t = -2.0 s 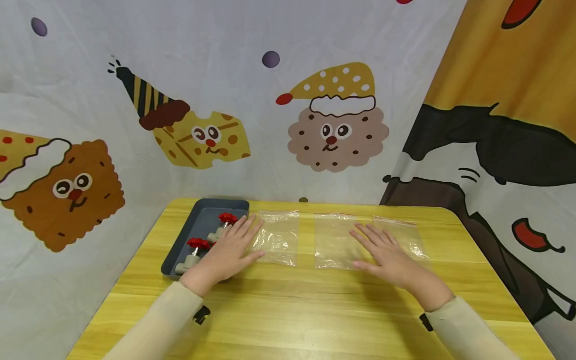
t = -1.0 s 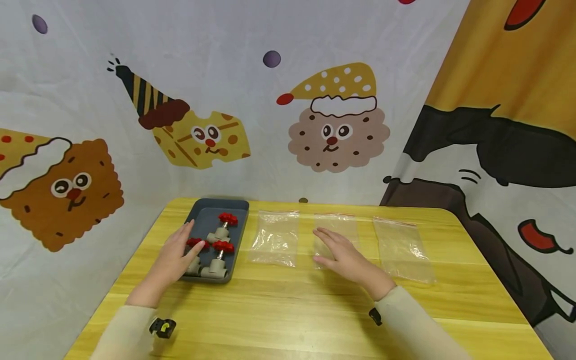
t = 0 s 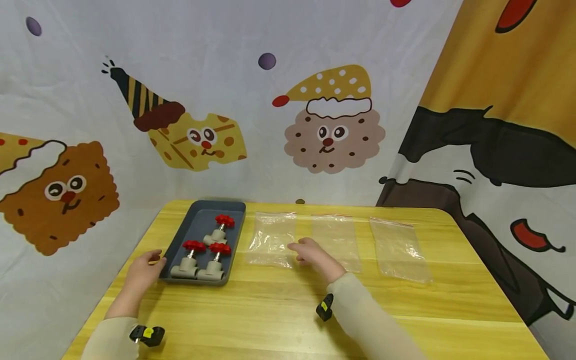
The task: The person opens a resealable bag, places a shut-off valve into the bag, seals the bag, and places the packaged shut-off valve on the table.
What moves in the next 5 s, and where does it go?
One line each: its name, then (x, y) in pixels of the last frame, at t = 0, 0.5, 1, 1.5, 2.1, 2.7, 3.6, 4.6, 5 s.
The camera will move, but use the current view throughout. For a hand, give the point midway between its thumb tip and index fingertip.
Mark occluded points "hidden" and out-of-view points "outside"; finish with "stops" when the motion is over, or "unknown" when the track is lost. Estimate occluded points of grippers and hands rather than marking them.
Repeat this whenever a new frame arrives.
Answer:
clear resealable plastic bag: (272, 239) (272, 239) (272, 240) (274, 240) (276, 241) (280, 242) (293, 238) (320, 239) (322, 245)
left hand: (162, 255) (162, 260) (162, 261) (162, 261) (162, 261) (162, 261) (162, 262) (176, 237) (235, 233)
right hand: (295, 244) (288, 255) (295, 254) (298, 249) (295, 245) (299, 243) (315, 239) (342, 241) (344, 243)

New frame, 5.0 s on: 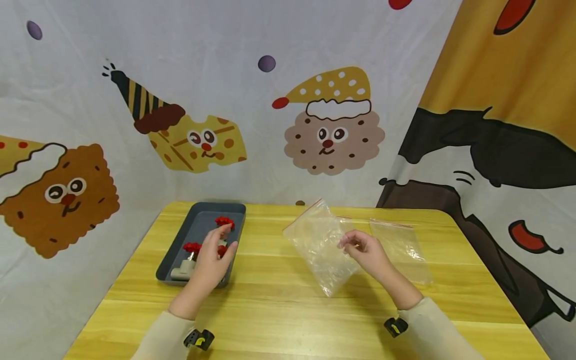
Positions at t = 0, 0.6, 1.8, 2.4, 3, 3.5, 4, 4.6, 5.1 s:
clear resealable plastic bag: (322, 246) (319, 257) (321, 268) (324, 270) (326, 273) (322, 271) (321, 271) (324, 274) (324, 278)
left hand: (235, 235) (276, 244) (292, 268) (299, 269) (303, 271) (296, 270) (291, 268) (284, 273) (299, 261)
right hand: (344, 245) (341, 251) (335, 250) (314, 253) (305, 260) (316, 258) (321, 257) (335, 256) (322, 264)

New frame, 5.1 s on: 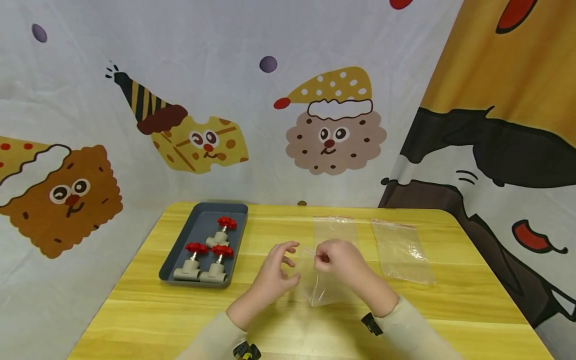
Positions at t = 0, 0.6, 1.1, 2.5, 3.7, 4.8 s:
clear resealable plastic bag: (326, 278) (321, 274) (316, 263) (312, 269) (314, 255) (314, 255)
left hand: (301, 261) (296, 258) (288, 253) (286, 251) (260, 242) (186, 251)
right hand: (323, 263) (312, 268) (337, 268) (323, 274) (332, 264) (332, 263)

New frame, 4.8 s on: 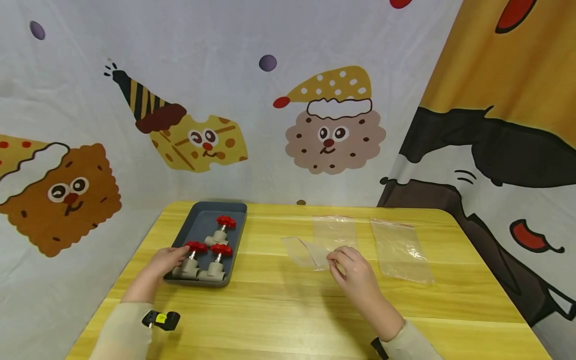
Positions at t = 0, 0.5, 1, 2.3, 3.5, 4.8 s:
gray shut-off valve with red handwheel: (190, 262) (190, 262) (190, 261) (194, 234) (225, 243) (256, 246)
left hand: (186, 250) (192, 262) (192, 262) (184, 231) (212, 239) (246, 244)

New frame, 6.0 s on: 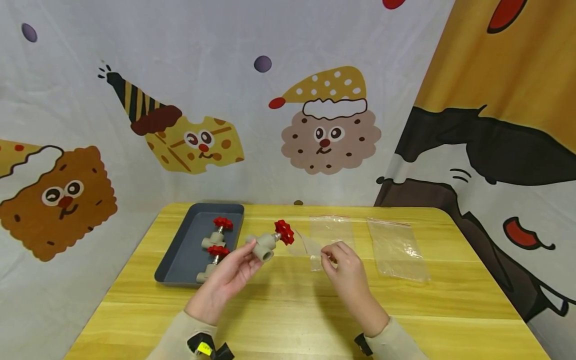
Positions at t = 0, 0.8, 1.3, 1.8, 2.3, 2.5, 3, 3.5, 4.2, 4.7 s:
clear resealable plastic bag: (311, 248) (311, 249) (310, 250) (312, 253) (312, 254) (311, 254) (309, 257) (310, 266) (310, 270) (317, 270)
gray shut-off valve with red handwheel: (270, 242) (282, 249) (283, 250) (285, 253) (289, 253) (290, 253) (294, 254) (296, 262) (306, 265) (315, 279)
left hand: (259, 241) (270, 247) (271, 247) (273, 249) (277, 250) (278, 251) (283, 253) (288, 257) (292, 273) (289, 272)
right hand: (324, 255) (320, 253) (314, 254) (308, 259) (307, 261) (306, 263) (299, 266) (306, 263) (320, 251) (329, 245)

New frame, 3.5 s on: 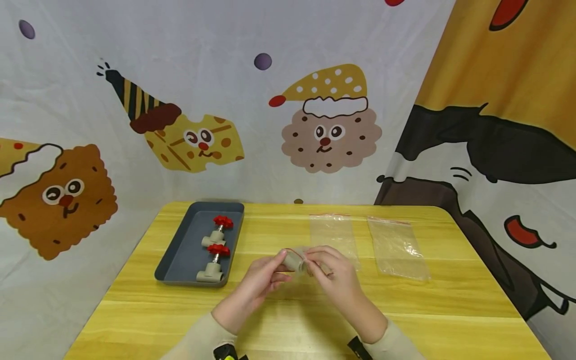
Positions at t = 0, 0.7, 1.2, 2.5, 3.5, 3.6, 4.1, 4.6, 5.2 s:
clear resealable plastic bag: (311, 265) (311, 269) (317, 269) stops
gray shut-off valve with red handwheel: (296, 261) (306, 264) (315, 278) (311, 283) (321, 276) stops
left hand: (289, 256) (292, 272) (289, 271) (287, 266) (321, 249) stops
right hand: (306, 262) (320, 250) (329, 244) (333, 251) (329, 246) (329, 247) (327, 249) (325, 249) (331, 245)

